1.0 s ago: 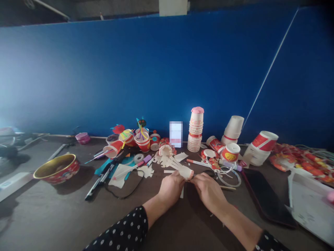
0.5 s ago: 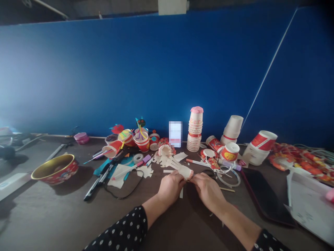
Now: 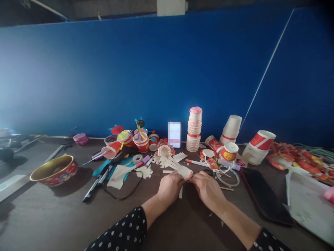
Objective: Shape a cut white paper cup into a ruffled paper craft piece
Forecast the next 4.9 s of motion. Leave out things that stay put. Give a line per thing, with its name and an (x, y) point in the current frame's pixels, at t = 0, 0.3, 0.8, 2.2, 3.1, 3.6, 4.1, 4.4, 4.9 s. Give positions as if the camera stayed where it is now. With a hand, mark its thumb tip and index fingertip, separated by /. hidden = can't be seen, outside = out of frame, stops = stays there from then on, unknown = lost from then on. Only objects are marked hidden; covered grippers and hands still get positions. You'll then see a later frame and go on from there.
thin wooden stick: (221, 188) (222, 188) (219, 187) (219, 187) (219, 187) (219, 187) (228, 187) (237, 190) (243, 196)
left hand: (184, 180)/(184, 183) (184, 180)/(184, 183) (183, 181)/(183, 184) (182, 181)/(184, 184) (181, 181)/(183, 183) (183, 182)/(181, 184) (181, 197)/(183, 193) (183, 193)/(186, 194) (183, 194)/(188, 197)
right hand: (193, 179)/(188, 184) (196, 179)/(192, 185) (196, 178)/(191, 178) (187, 179)/(185, 183) (187, 180)/(181, 181) (192, 177)/(187, 174) (197, 188)/(198, 190) (196, 187)/(197, 190) (194, 189)/(194, 190)

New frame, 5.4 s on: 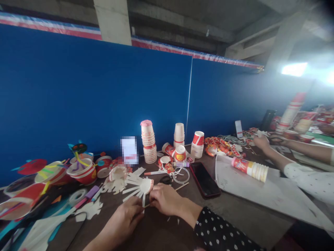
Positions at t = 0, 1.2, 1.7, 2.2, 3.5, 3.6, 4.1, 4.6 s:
thin wooden stick: (176, 190) (177, 190) (177, 192) (174, 193) (170, 195) stops
left hand: (142, 212)/(143, 218) (142, 207)/(144, 214) (142, 210)/(144, 214) (143, 208)/(143, 212) stops
right hand: (151, 204)/(152, 204) (150, 204)/(149, 204) (148, 204)/(147, 205) (150, 202)/(145, 206) (145, 207)/(146, 210) (144, 207)/(146, 210) (147, 203)/(144, 209) (148, 202)/(143, 208)

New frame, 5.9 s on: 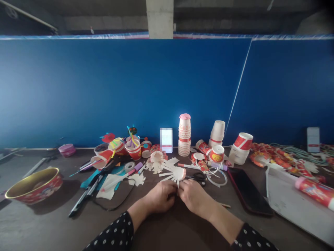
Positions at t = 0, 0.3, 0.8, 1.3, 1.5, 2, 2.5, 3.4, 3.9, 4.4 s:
thin wooden stick: (222, 204) (216, 200) (212, 193) (209, 191) (209, 192) (211, 195) (210, 194) (211, 194) stops
left hand: (172, 198)/(179, 200) (176, 194)/(177, 199) (176, 193)/(177, 197) (175, 195)/(179, 197) (176, 194)/(178, 198) (178, 194)/(179, 195) (177, 194)/(178, 195) (175, 194)/(177, 195) (177, 193)/(177, 196) (177, 191)/(177, 195)
right hand: (181, 193)/(179, 195) (181, 193)/(179, 195) (181, 192)/(181, 195) (182, 190)/(180, 194) (182, 191)/(180, 193) (183, 193)/(181, 195) (183, 192)/(180, 193) (182, 193)/(182, 198) (184, 193)/(183, 197) (185, 194)/(185, 200)

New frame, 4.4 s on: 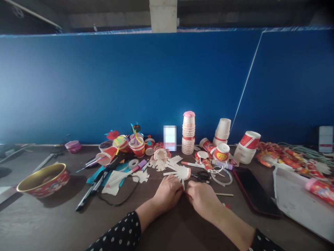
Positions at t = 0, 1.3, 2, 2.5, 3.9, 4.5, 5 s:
thin wooden stick: (218, 194) (215, 192) (213, 191) (213, 191) (211, 188) (210, 186) (209, 186)
right hand: (189, 192)/(189, 198) (189, 190)/(186, 195) (188, 189)/(185, 190) (188, 194)/(185, 195) (189, 190)/(184, 189) (188, 193)/(185, 195) (187, 191)/(186, 194)

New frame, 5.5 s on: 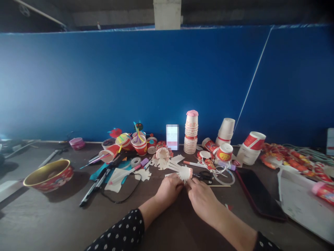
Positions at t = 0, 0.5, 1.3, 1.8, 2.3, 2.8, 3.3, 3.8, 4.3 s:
right hand: (190, 190)/(186, 189) (192, 192)/(188, 194) (192, 192)/(188, 193) (191, 191)/(186, 187) (192, 192)/(187, 190) (192, 192)/(186, 188) (192, 190)/(186, 187) (192, 190)/(187, 190) (193, 184)/(189, 188)

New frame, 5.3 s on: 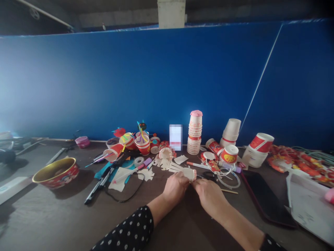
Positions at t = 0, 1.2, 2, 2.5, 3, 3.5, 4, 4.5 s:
thin wooden stick: (223, 190) (222, 191) (222, 187) (227, 205) (227, 205) (227, 205) (227, 205) (204, 204)
left hand: (188, 181)/(189, 185) (187, 181)/(187, 185) (188, 182)/(188, 185) (186, 182)/(188, 185) (188, 182)/(189, 184) (187, 182)/(188, 185) (186, 183)/(188, 185) (182, 191)/(185, 190)
right hand: (197, 185)/(193, 189) (193, 178)/(188, 178) (194, 182)/(190, 187) (194, 179)/(191, 184) (193, 180)/(190, 186) (194, 179)/(189, 185) (193, 179)/(187, 183) (206, 201)/(205, 196)

